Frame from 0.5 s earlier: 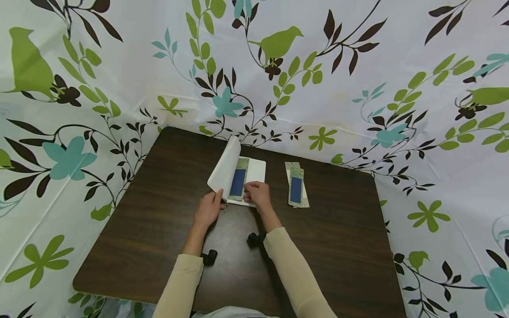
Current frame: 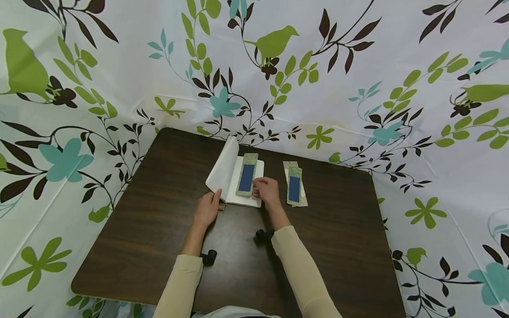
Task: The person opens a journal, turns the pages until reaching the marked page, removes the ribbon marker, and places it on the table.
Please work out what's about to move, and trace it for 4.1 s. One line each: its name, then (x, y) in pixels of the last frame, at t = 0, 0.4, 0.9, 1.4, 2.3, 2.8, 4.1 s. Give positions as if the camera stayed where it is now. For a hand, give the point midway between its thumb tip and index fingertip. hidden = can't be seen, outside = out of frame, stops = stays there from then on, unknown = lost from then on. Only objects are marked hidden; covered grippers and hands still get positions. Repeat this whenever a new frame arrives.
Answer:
green bookmark with blue panel: (247, 175) (275, 175) (294, 184) stops
right hand: (251, 182) (279, 182) (300, 190) (306, 190) (263, 185) (244, 199) (245, 200)

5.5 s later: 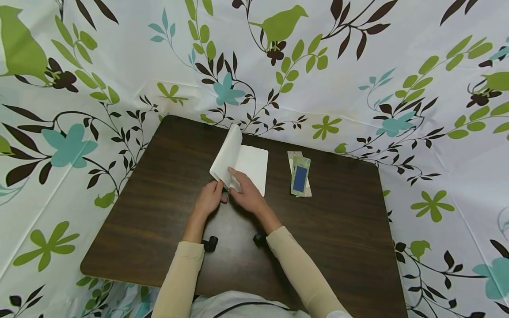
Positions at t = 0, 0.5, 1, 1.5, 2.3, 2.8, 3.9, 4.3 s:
right hand: (227, 179) (227, 183) (242, 183) (247, 188) (248, 192) (249, 193) (249, 193) (253, 188)

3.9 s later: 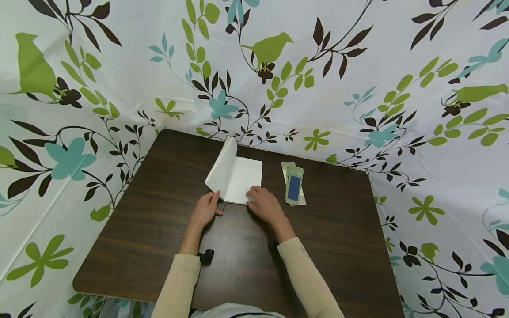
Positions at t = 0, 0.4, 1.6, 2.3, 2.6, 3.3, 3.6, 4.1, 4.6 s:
right hand: (244, 201) (249, 196) (217, 196) (237, 198) (239, 200) (248, 197) (251, 187) (225, 192) (216, 199)

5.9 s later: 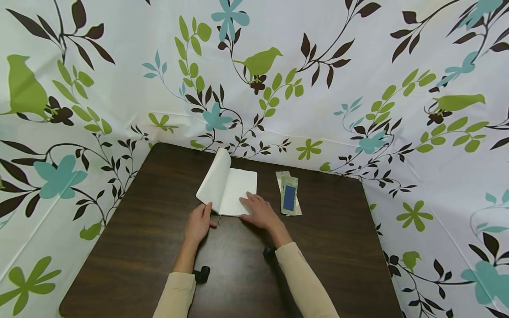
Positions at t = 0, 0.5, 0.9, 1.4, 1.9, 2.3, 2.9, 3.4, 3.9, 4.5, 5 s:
right hand: (238, 209) (248, 196) (243, 191) (222, 199) (215, 204) (217, 206) (233, 208) (236, 209) (235, 203) (245, 183) (223, 189)

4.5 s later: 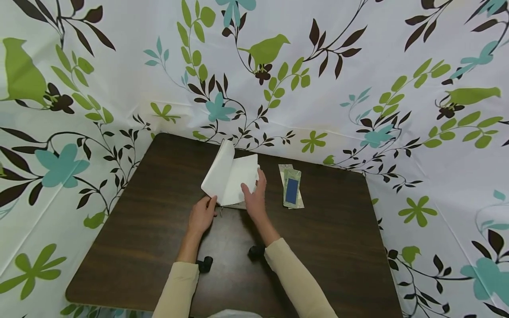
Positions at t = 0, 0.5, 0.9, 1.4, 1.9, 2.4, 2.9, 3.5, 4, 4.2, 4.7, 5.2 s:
cream bookmark with patterned ends: hidden (235, 180) (235, 180) (235, 180) (234, 183) (234, 181) (249, 176) (285, 180) (290, 184) stops
right hand: (248, 176) (226, 182) (218, 193) (239, 185) (240, 188) (234, 194) (252, 190) (289, 193) (295, 196) (296, 197) (298, 192) (251, 199)

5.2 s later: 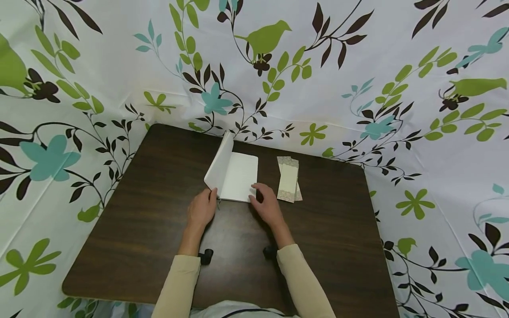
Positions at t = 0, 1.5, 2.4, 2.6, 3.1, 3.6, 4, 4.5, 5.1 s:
right hand: (249, 192) (244, 195) (230, 181) (226, 183) (217, 189) (219, 192) (223, 197) (235, 193) (238, 194)

